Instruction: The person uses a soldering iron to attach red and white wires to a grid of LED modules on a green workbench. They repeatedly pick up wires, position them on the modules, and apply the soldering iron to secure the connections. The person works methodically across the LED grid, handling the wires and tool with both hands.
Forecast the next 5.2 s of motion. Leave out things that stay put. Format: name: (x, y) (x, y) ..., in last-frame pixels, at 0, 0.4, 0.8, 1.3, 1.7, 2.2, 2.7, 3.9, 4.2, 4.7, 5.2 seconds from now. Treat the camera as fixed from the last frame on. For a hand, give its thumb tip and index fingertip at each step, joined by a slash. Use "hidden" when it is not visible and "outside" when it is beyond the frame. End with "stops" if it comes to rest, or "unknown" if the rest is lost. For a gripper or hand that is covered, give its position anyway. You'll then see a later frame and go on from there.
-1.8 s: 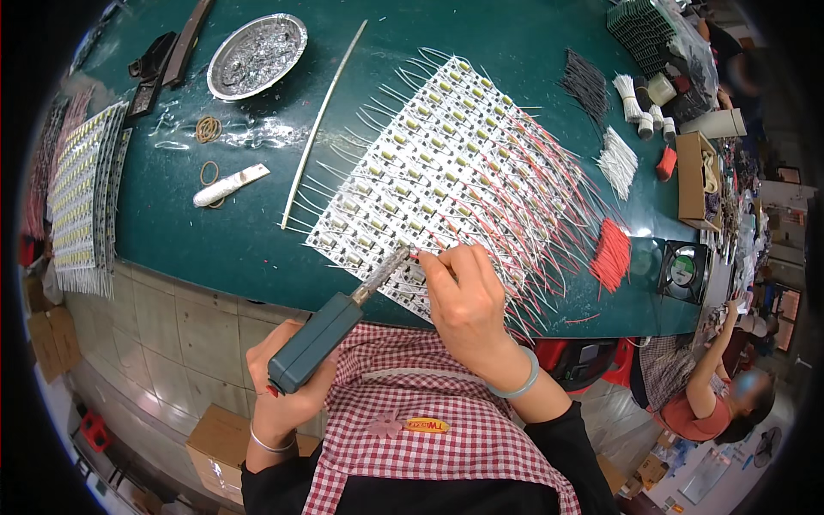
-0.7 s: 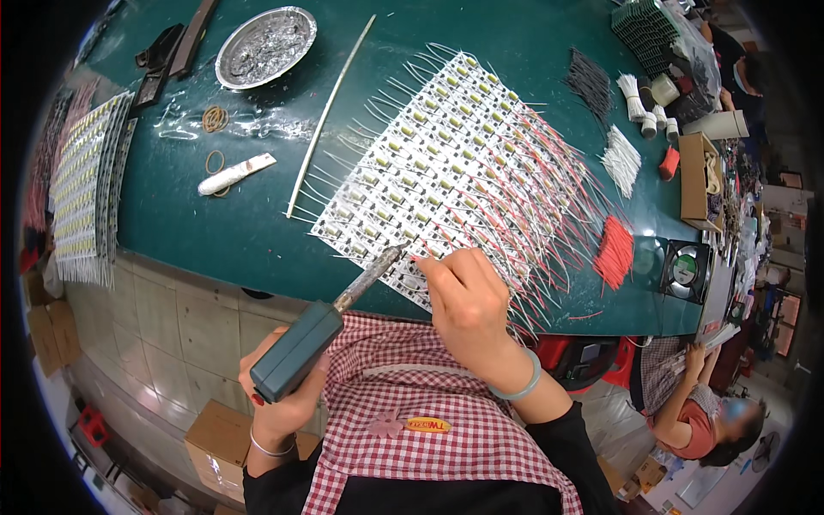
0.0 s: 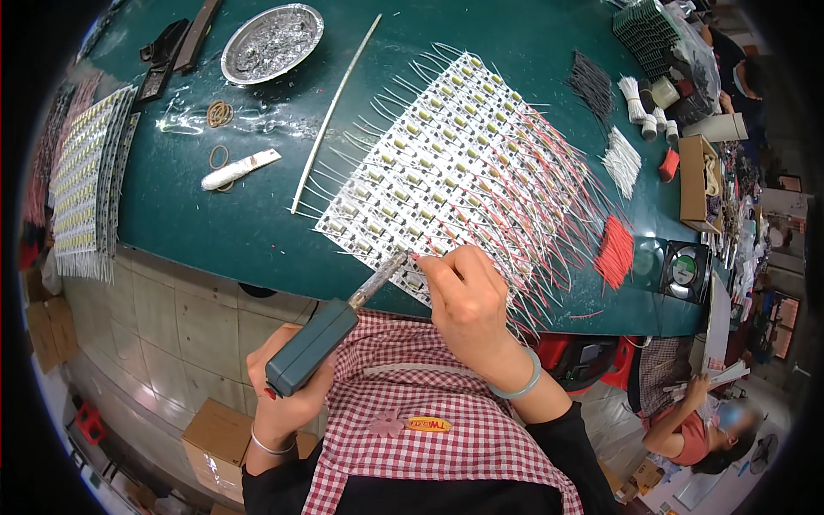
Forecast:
dark green soldering gun: (328, 331) (317, 336) (312, 337) (309, 347) (320, 347) (318, 346) (291, 339) (280, 288) (282, 272) (284, 251) (276, 245)
small bunch of red wires: (416, 257) (416, 257) (419, 257) (408, 274) (407, 274) (408, 274) hidden hidden hidden hidden hidden
left hand: (327, 355)/(319, 340) (324, 360)/(316, 343) (322, 362)/(312, 342) (316, 370)/(307, 353) (321, 369)/(312, 355) (320, 369)/(312, 355) (308, 368)/(290, 344) (305, 321)/(283, 289) (304, 306)/(285, 277) (310, 291)/(290, 253) (297, 281)/(281, 248)
right hand: (436, 275)/(424, 257) (435, 276)/(425, 259) (436, 271)/(430, 258) (421, 286)/(419, 278) (420, 285)/(418, 276) (421, 286)/(417, 275) (422, 288)/(416, 277) (523, 123)/(529, 122) (624, 154)/(627, 155) (617, 236)/(627, 218) (588, 327)/(598, 311)

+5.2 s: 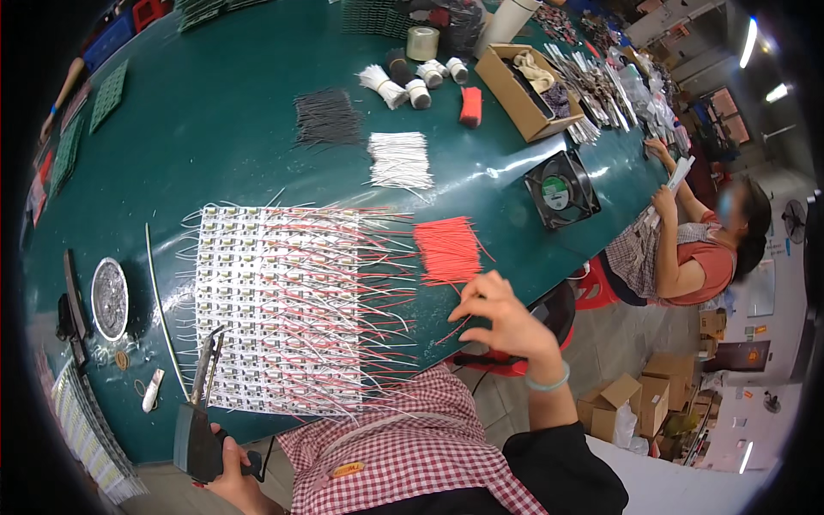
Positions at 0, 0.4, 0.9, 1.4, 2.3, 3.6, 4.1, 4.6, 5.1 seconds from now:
dark green soldering gun: (197, 426) (196, 426) (198, 422) (196, 420) (203, 410) (126, 398) (124, 372) (137, 356) (145, 349)
pile of loose red wires: (448, 250) (448, 250) (448, 250) (441, 251) (461, 223) (451, 227) stops
single red wire: (453, 332) (444, 278) (483, 240) hidden hidden hidden hidden hidden hidden
small bunch of white wires: hidden hidden hidden hidden hidden (394, 153) (399, 152) (399, 151) (339, 175)
left hand: (223, 440)/(201, 425) (222, 441)/(200, 424) (232, 436)/(201, 418) (231, 436)/(204, 412) (238, 430)/(203, 403) (160, 416)/(130, 397) (164, 389)/(126, 364) (167, 373)/(142, 354) (179, 372)/(149, 349)
right hand: (464, 333)/(460, 316) (454, 280)/(461, 276) (496, 256)/(500, 255) (451, 298)/(460, 252) (459, 241)/(459, 204) (401, 154)/(394, 144) (405, 152)/(402, 146) (410, 150)/(401, 147) (351, 184)/(352, 178)

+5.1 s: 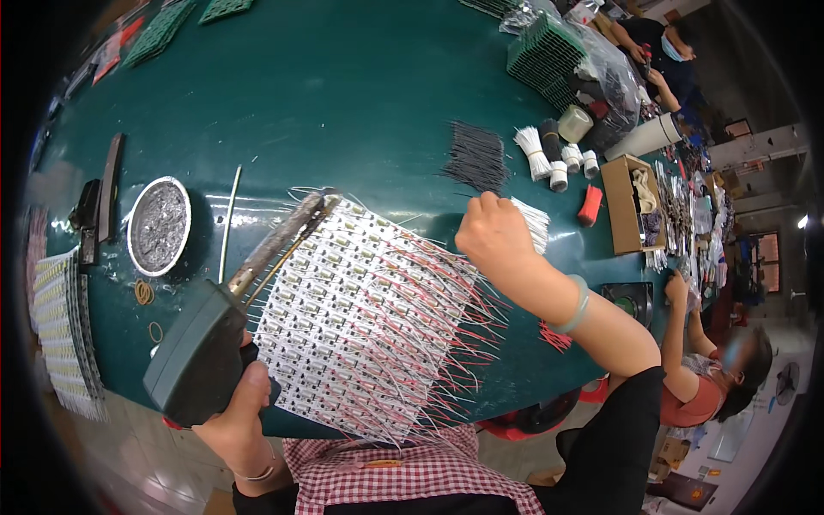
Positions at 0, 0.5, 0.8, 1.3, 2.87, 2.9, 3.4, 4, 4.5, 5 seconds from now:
dark green soldering gun: (212, 324) (282, 303) (322, 298) (338, 296) (323, 319) (324, 319) (331, 319) (292, 318) (291, 324) (306, 331)
small bunch of white wires: (481, 226) (412, 229) (397, 229) (397, 230) (389, 246) (390, 246) (387, 249) (383, 249) (395, 258) (382, 264)
left hand: (253, 368)/(216, 324) (307, 349)/(279, 308) (340, 335)/(323, 322) (344, 328)/(335, 321) (331, 347)/(320, 333) (331, 347)/(320, 333) (331, 348)/(318, 346) (306, 350)/(278, 330) (316, 360)/(294, 336) (322, 363)/(306, 347)
right hand: (480, 235)/(483, 230) (436, 251)/(425, 228) (417, 256)/(406, 232) (416, 255)/(405, 231) (408, 273)/(396, 246) (408, 273)/(396, 246) (404, 276)/(394, 250) (399, 277)/(391, 251) (415, 283)/(407, 254) (407, 284)/(393, 259)

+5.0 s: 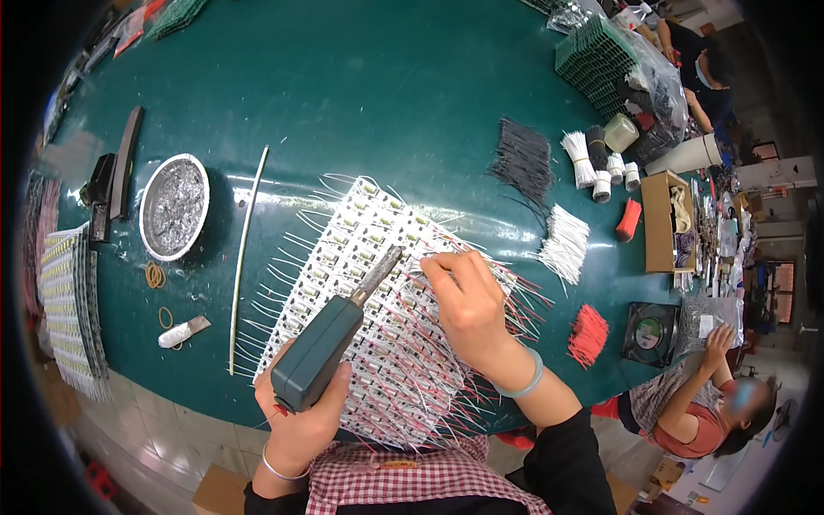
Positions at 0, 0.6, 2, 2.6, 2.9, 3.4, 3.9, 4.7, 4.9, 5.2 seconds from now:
dark green soldering gun: (330, 332) (341, 336) (322, 354) (333, 353) (333, 353) (332, 354) (270, 370) (264, 375) (306, 379) (324, 378)
small bunch of white wires: (416, 264) (414, 265) (405, 280) (403, 281) (404, 281) (404, 279) (405, 281) (401, 298) stops
left hand: (344, 367)/(329, 350) (346, 368)/(336, 352) (335, 384)/(320, 363) (338, 382)/(327, 370) (337, 384)/(327, 374) (335, 383)/(326, 369) (278, 392)/(254, 375) (289, 404)/(260, 375) (321, 405)/(303, 384) (330, 403)/(317, 388)
right hand: (440, 288)/(429, 261) (435, 289)/(425, 264) (425, 308)/(415, 281) (425, 306)/(414, 280) (425, 306)/(414, 280) (426, 304)/(415, 281) (426, 303)/(416, 281) (422, 320)/(414, 294) (418, 325)/(405, 298) (417, 323)/(404, 296)

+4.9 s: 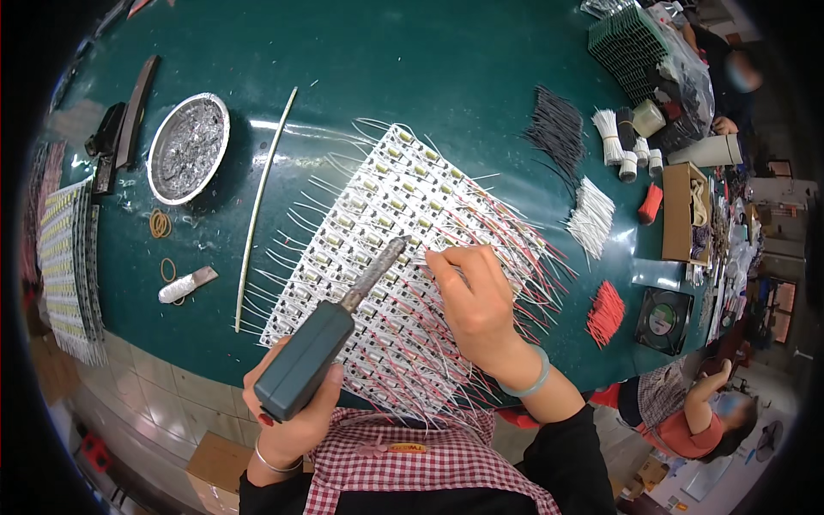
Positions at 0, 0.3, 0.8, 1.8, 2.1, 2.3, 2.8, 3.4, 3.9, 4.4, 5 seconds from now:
dark green soldering gun: (321, 339) (341, 338) (347, 334) (346, 333) (340, 335) (337, 336) (345, 334) (341, 333) (337, 334) (342, 332) (302, 342)
left hand: (335, 369)/(317, 345) (345, 366)/(332, 349) (349, 363)/(336, 350) (348, 361)/(336, 350) (347, 364)/(335, 353) (344, 364)/(332, 350) (348, 363)/(336, 347) (345, 363)/(333, 349) (343, 364)/(331, 347) (345, 363)/(335, 348) (299, 359)/(281, 342)

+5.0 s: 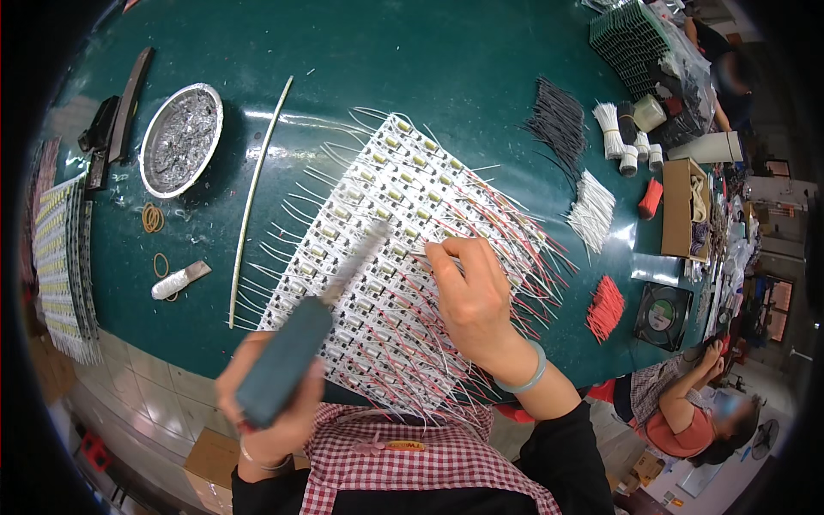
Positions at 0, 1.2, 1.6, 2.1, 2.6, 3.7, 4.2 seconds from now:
dark green soldering gun: (299, 337) (267, 336) (309, 345) (331, 346) (322, 353) (316, 364) (324, 362)
small bunch of white wires: (424, 245) (457, 297) (412, 265) (415, 263) (415, 261) (404, 280) (403, 281)
left hand: (295, 355)/(277, 338) (294, 373)/(267, 339) (326, 375)/(310, 351) (336, 372)/(324, 360) (331, 376)/(319, 363) (324, 388)/(312, 372) (326, 387)/(316, 375)
right hand: (443, 274)/(436, 244) (486, 320)/(477, 289) (435, 293)/(424, 265) (434, 291)/(425, 262) (434, 292)/(424, 260) (424, 309)/(415, 280) (425, 307)/(415, 279)

